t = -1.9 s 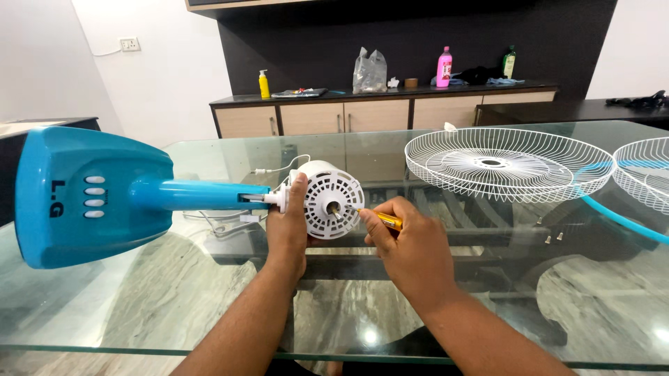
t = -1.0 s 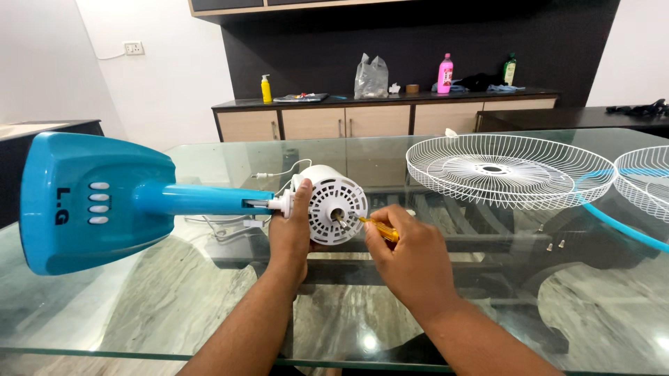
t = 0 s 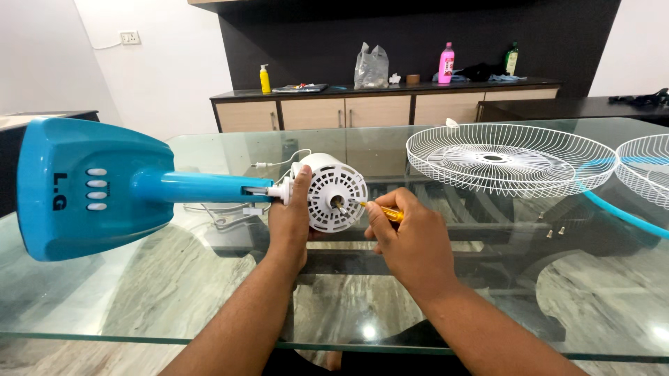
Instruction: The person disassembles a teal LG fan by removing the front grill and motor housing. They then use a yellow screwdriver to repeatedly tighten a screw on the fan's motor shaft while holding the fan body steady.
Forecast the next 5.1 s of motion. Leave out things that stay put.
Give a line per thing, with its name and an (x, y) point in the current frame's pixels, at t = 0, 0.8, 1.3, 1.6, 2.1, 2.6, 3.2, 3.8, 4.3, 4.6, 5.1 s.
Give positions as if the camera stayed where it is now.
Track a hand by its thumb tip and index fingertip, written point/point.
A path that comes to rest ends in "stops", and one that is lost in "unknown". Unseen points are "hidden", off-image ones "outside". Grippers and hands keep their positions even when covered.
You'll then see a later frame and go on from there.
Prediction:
right hand: (367, 206)/(373, 213) (368, 215)/(374, 212) (369, 209)/(376, 219) (368, 209)/(375, 218) (368, 213)/(376, 217) (365, 214)/(374, 217) (366, 218)/(372, 220) (369, 211)/(376, 211) (364, 212)/(380, 199) (371, 213)/(378, 219) (368, 210)/(379, 218)

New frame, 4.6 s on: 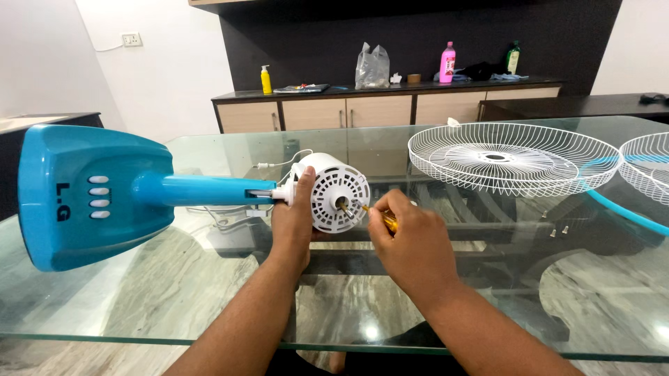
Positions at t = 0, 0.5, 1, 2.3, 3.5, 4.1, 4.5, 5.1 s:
right hand: (372, 212)/(379, 219) (368, 210)/(379, 217) (370, 228)/(365, 216) (369, 224)/(364, 212) (374, 212)/(380, 210) (368, 210)/(374, 211) (368, 210)/(380, 218) (369, 216)/(369, 202)

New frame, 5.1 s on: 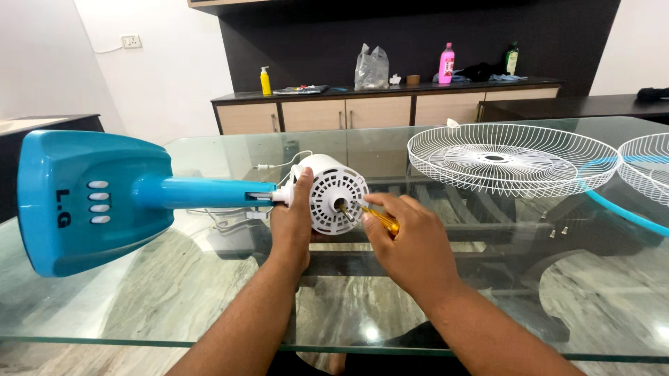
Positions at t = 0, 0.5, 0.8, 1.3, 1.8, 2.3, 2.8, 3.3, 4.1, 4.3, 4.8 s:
yellow screwdriver: (378, 216) (381, 219) (383, 218) (384, 214) (385, 215) (387, 215) (387, 215) (382, 216) (389, 200) (397, 186) (374, 181)
right hand: (369, 218)/(369, 203) (377, 227)/(368, 214) (371, 219)/(370, 214) (372, 212)/(378, 205) (373, 214)/(379, 211) (373, 211)/(377, 210) (370, 208)/(386, 214) (372, 218)/(373, 210) (381, 198)/(384, 191) (380, 206)/(371, 195) (357, 216)/(362, 201)

